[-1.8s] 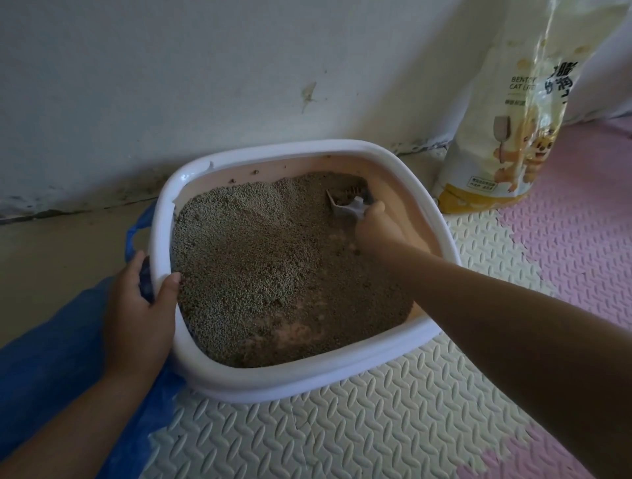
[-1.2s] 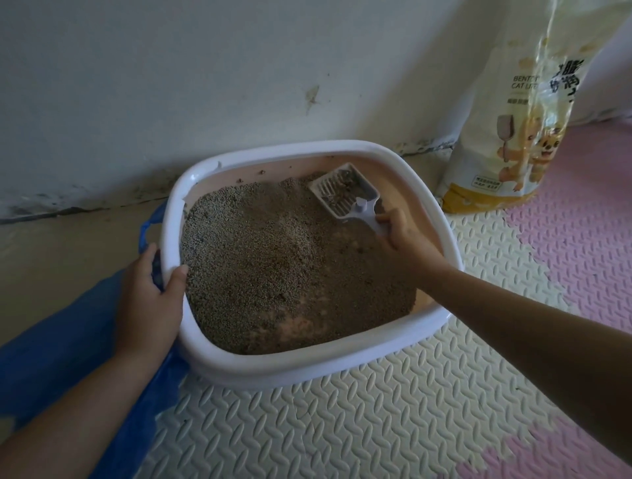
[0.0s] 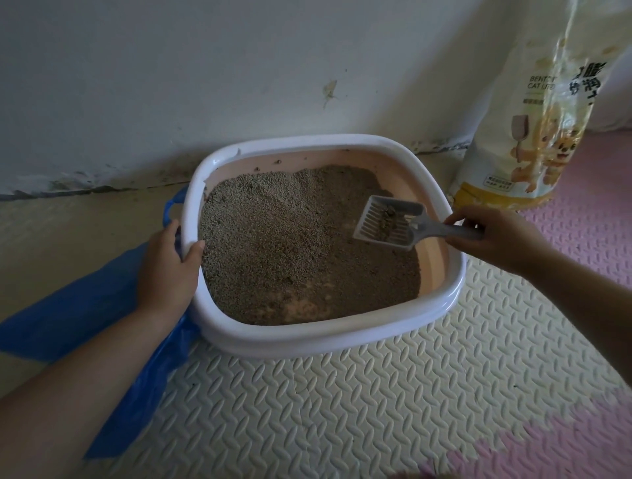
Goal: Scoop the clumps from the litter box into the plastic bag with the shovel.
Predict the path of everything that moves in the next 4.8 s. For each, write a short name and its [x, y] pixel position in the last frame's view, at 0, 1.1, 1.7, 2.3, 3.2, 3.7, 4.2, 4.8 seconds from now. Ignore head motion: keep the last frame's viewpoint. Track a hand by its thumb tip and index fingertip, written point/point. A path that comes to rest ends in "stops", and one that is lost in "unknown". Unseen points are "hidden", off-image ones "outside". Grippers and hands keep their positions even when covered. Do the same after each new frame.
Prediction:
gray slotted litter scoop: [415, 227] [378, 227] [322, 209] [328, 217] [332, 224] [292, 227] [170, 267] [106, 324]
blue plastic bag: [104, 306] [113, 304] [107, 302] [101, 308] [101, 311] [133, 361] [49, 381] [32, 424]
left hand: [203, 240]/[188, 224] [202, 237]/[182, 216] [199, 238]/[176, 214] [201, 237]/[179, 214] [201, 238]/[179, 215] [165, 251]/[127, 206] [2, 318]/outside outside
right hand: [448, 240]/[446, 227] [401, 230]/[400, 221] [340, 222]/[344, 213] [354, 239]/[356, 226] [361, 244]/[361, 226] [328, 245]/[325, 225] [223, 269]/[204, 249] [152, 307]/[132, 298]

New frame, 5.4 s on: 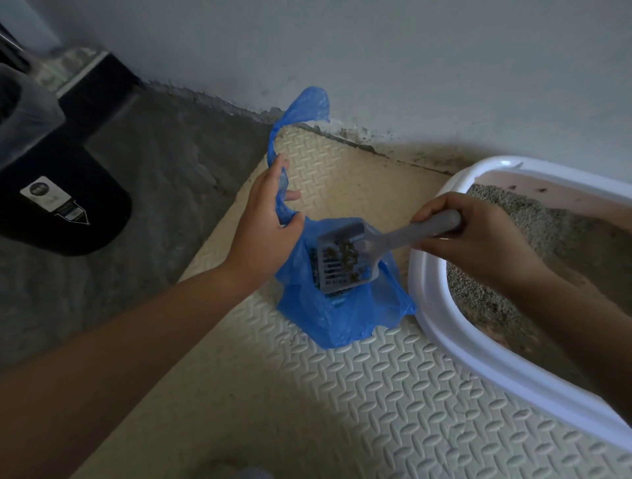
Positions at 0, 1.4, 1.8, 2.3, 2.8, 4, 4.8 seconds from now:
gray slotted litter scoop: [371, 247] [375, 251] [381, 245] [400, 244] [565, 275] [497, 311] [558, 292]
blue plastic bag: [321, 296] [336, 291] [341, 286] [343, 292] [362, 291] [356, 270] [359, 269]
left hand: [300, 213]/[282, 156] [305, 216]/[291, 162] [309, 217]/[297, 163] [315, 219]/[304, 165] [370, 236]/[371, 183] [437, 271]/[443, 229] [440, 270]/[441, 225]
right hand: [413, 245]/[415, 224] [409, 253]/[397, 246] [422, 253]/[417, 239] [446, 245]/[451, 223] outside [544, 339]/[543, 318] [613, 333]/[605, 309]

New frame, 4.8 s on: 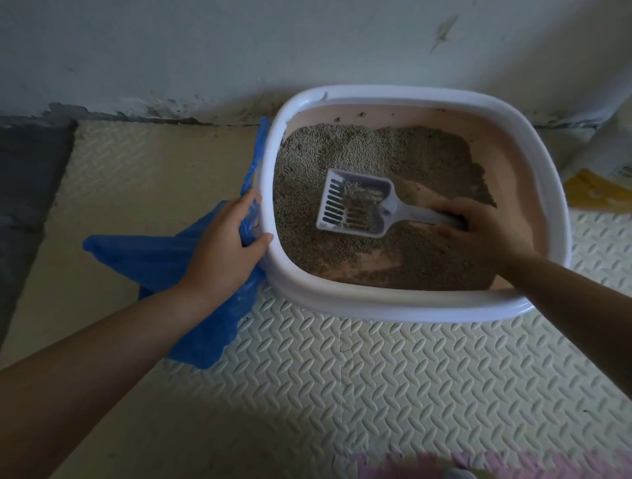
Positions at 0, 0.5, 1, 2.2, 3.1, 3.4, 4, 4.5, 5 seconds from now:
gray slotted litter scoop: [388, 208] [395, 236] [333, 207] [381, 193] [452, 217] [451, 219] [378, 201] [360, 192] [385, 185]
right hand: [433, 229]/[424, 209] [450, 237]/[427, 229] [366, 204]/[364, 204] [425, 222]/[416, 193] [498, 224]/[492, 206] [497, 221]/[490, 209] [412, 203]/[411, 206] [392, 207]/[396, 205] [418, 213]/[416, 203]

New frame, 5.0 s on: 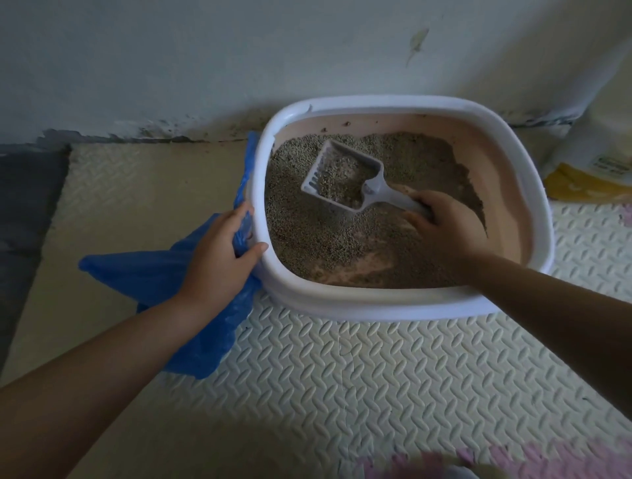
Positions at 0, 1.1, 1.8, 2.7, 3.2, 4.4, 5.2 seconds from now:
gray slotted litter scoop: [372, 190] [371, 197] [372, 208] [299, 204] [197, 259] [164, 255] [144, 258]
blue plastic bag: [171, 278] [172, 279] [171, 279] [173, 297] [131, 329] [151, 321] [152, 313]
left hand: [265, 240]/[247, 196] [265, 240]/[248, 196] [264, 241]/[248, 197] [144, 212]/[96, 156] [64, 237]/outside [71, 278]/outside [73, 274]/[0, 223]
right hand: [406, 214]/[403, 205] [411, 217]/[405, 194] [413, 225]/[421, 209] [350, 208]/[345, 185] [245, 242]/[231, 222] [216, 236]/[199, 217] [181, 234]/[158, 226]

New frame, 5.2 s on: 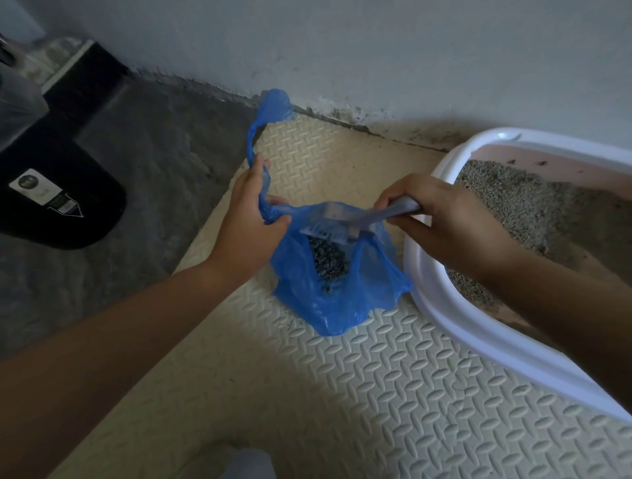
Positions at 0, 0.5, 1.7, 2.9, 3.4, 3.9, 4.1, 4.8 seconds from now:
gray slotted litter scoop: [357, 223] [364, 227] [375, 238] [500, 237] outside [623, 275] [602, 263] outside
blue plastic bag: [326, 269] [329, 271] [330, 269] [355, 295] [369, 311] [377, 311] stops
left hand: [287, 213]/[263, 157] [296, 213]/[273, 157] [299, 211]/[275, 155] [378, 241]/[372, 180] [429, 260]/[435, 201] [432, 261]/[451, 206] [432, 262]/[442, 206] [431, 261]/[443, 205]
right hand: [393, 215]/[383, 202] [402, 217]/[394, 201] [398, 244]/[386, 236] [602, 245]/[598, 227] outside outside outside outside

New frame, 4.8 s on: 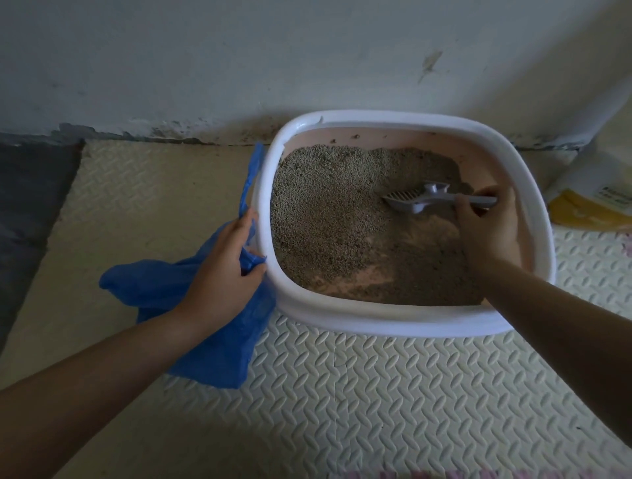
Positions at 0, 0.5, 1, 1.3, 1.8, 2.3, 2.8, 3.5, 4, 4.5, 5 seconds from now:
gray slotted litter scoop: [431, 198] [400, 185] [411, 183] [402, 199] [366, 243] [322, 228] [366, 221] [371, 227] [362, 223] [292, 226] [207, 274]
blue plastic bag: [219, 334] [217, 335] [216, 334] [216, 334] [218, 333] [216, 334] [219, 333] [213, 333] [205, 328] [178, 308] [140, 334]
left hand: [265, 262]/[255, 206] [266, 260]/[254, 203] [265, 260]/[254, 206] [265, 262]/[256, 208] [265, 260]/[254, 205] [266, 259]/[252, 205] [269, 259]/[253, 206] [260, 258]/[243, 204] [248, 252]/[228, 195] [148, 250]/[99, 182] [79, 290]/[23, 229]
right hand: [463, 193]/[476, 195] [412, 194]/[424, 190] [445, 205]/[456, 196] [446, 212]/[458, 205] [406, 242]/[412, 229] [351, 228]/[358, 213] [410, 229]/[417, 219] [423, 229]/[429, 218] [421, 226]/[423, 213] [358, 220]/[360, 204] [254, 258]/[260, 234]

